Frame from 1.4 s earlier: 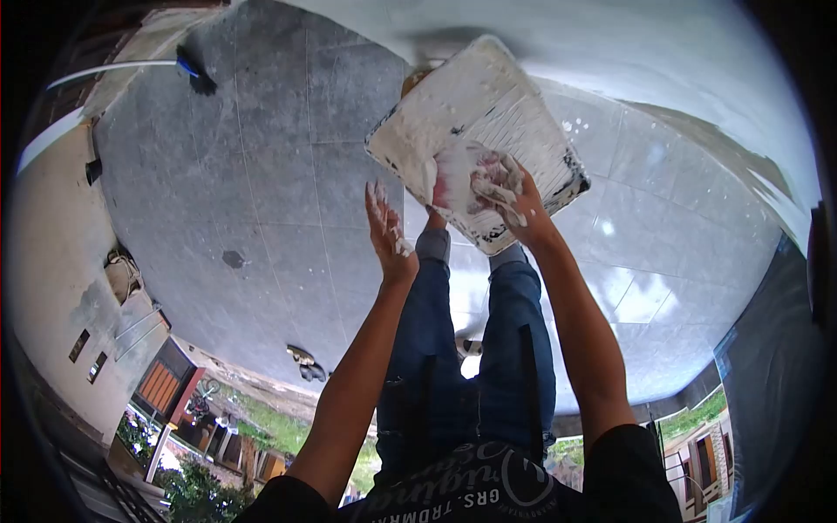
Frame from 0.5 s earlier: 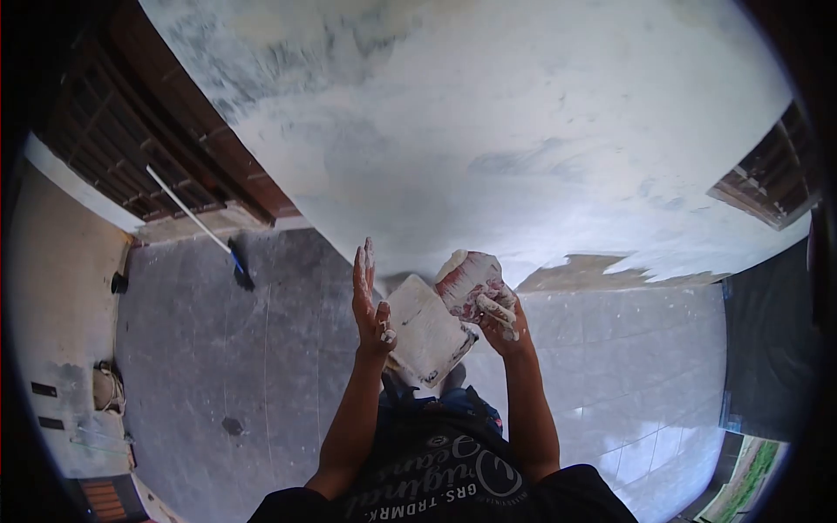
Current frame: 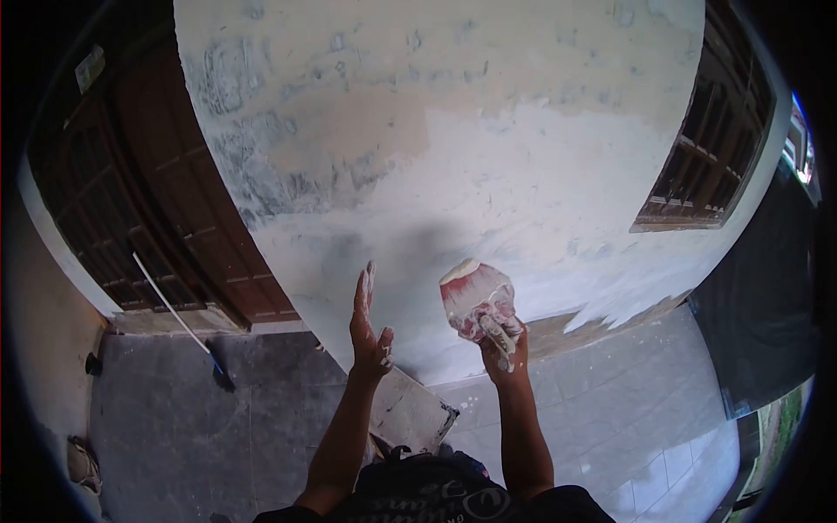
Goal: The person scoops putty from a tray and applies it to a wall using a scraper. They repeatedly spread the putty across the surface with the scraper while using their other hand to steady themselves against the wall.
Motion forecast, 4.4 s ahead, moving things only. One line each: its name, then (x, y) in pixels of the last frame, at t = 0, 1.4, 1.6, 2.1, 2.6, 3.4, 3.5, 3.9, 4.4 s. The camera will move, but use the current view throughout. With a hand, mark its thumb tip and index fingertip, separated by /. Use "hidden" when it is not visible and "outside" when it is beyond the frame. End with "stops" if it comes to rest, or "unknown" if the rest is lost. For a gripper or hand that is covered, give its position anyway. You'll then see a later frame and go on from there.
red putty-covered scraper: (476, 299) (439, 155) (444, 179) (442, 145) (439, 130) (448, 180) (449, 198) (437, 148) (433, 132)
left hand: (394, 328)/(361, 270) (417, 217)/(394, 181) stops
right hand: (481, 325)/(481, 308) (453, 185)/(431, 161) (460, 209)/(436, 187) (454, 171)/(433, 151) (456, 161)/(432, 140) (460, 205)/(436, 185) (460, 222)/(437, 202) (450, 177)/(426, 156) (449, 165)/(424, 139)

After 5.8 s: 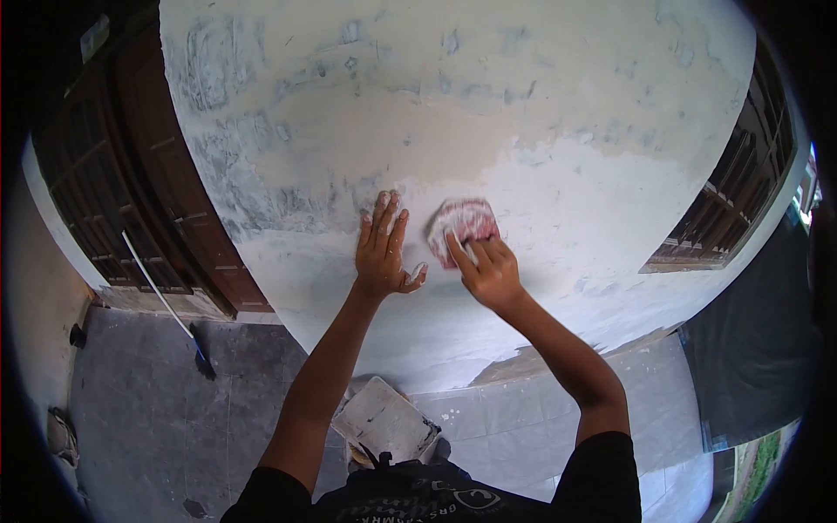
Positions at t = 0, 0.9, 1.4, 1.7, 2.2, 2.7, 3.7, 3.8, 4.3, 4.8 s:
red putty-covered scraper: (463, 231) (471, 164) (484, 170) (461, 231) (461, 210) (457, 172) (472, 168) (463, 174) (476, 163) (479, 181)
right hand: (471, 257)/(453, 231) (477, 206)/(456, 167) (489, 220)/(473, 173) (471, 260)/(448, 228) (471, 239)/(449, 205) (469, 203)/(442, 167) (478, 213)/(460, 166) (475, 213)/(451, 168) (481, 211)/(461, 165) (480, 230)/(466, 182)

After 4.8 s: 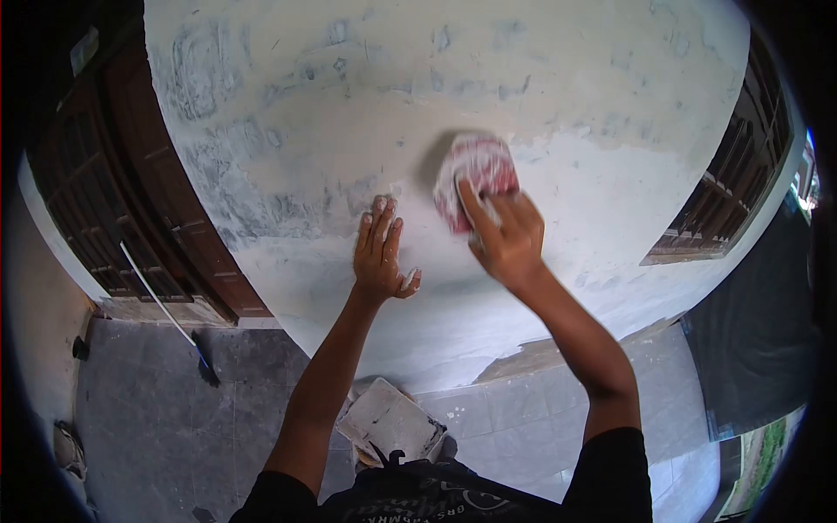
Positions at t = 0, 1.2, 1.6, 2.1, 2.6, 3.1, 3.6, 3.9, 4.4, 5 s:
red putty-covered scraper: (476, 179) (469, 168) (466, 229) (454, 243) (459, 235) (457, 225) (457, 200) (468, 194) (464, 204) (464, 186)
left hand: (413, 262)/(398, 216) (417, 261)/(398, 215) (417, 262)/(398, 214) (411, 259)/(397, 215) (406, 253)/(397, 216) stops
right hand: (479, 230)/(462, 182) (478, 215)/(461, 167) (473, 271)/(455, 229) (463, 273)/(442, 237) (471, 264)/(448, 230) (469, 252)/(444, 222) (463, 226)/(443, 192) (474, 238)/(455, 193) (471, 248)/(447, 207) (471, 233)/(450, 185)

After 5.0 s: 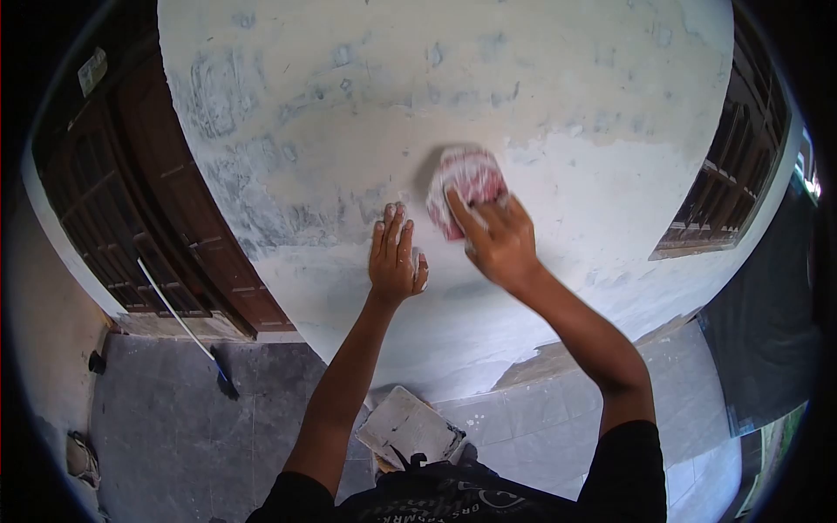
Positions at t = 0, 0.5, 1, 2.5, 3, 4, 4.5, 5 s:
red putty-covered scraper: (466, 190) (463, 211) (465, 214) (459, 224) (457, 210) (450, 177) (460, 168) (458, 165)
right hand: (475, 234)/(452, 189) (477, 247)/(451, 212) (480, 251)/(454, 217) (469, 249)/(443, 221) (468, 235)/(441, 207) (461, 212)/(432, 175) (471, 206)/(443, 166) (472, 204)/(440, 163)

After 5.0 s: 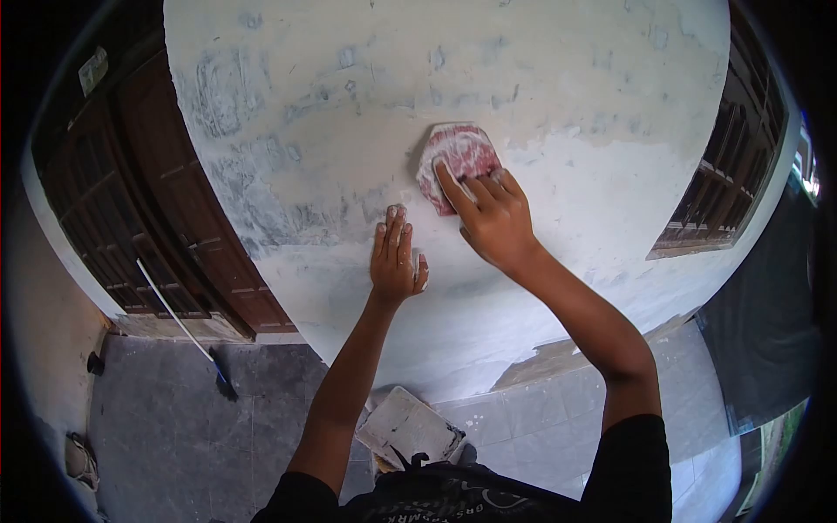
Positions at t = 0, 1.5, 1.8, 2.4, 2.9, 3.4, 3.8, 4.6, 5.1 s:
red putty-covered scraper: (459, 165) (460, 217) (455, 197) (462, 202) (459, 211) (434, 357) (424, 412) (399, 445) (392, 448)
left hand: (418, 254)/(407, 222) (419, 253)/(407, 221) (415, 253)/(404, 222) (418, 252)/(406, 220) (417, 272)/(406, 235) (375, 393)/(354, 372) (379, 450)/(365, 439) (379, 458)/(367, 451) (378, 453)/(365, 450)
right hand: (473, 203)/(442, 163) (471, 251)/(444, 214) (468, 228)/(441, 192) (475, 232)/(447, 196) (476, 243)/(445, 206) (439, 366)/(438, 352) (432, 413)/(426, 410) (412, 449)/(404, 439) (404, 450)/(396, 440)

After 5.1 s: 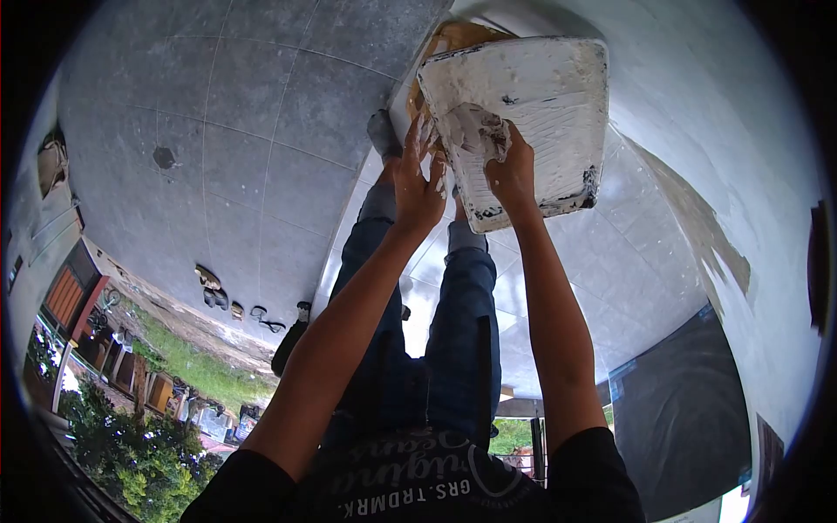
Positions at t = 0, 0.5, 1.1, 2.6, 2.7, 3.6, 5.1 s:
red putty-covered scraper: (473, 133) (495, 128) (481, 130) (529, 159) (565, 189) hidden hidden
left hand: (447, 153)/(417, 114) (441, 154)/(416, 117) (443, 159)/(418, 118) (423, 172)/(412, 114) (435, 208)/(420, 118) unknown
right hand: (495, 159)/(494, 124) (503, 145)/(502, 122) (505, 157)/(494, 122) (562, 188)/(553, 156) (603, 224)/(593, 184) unknown

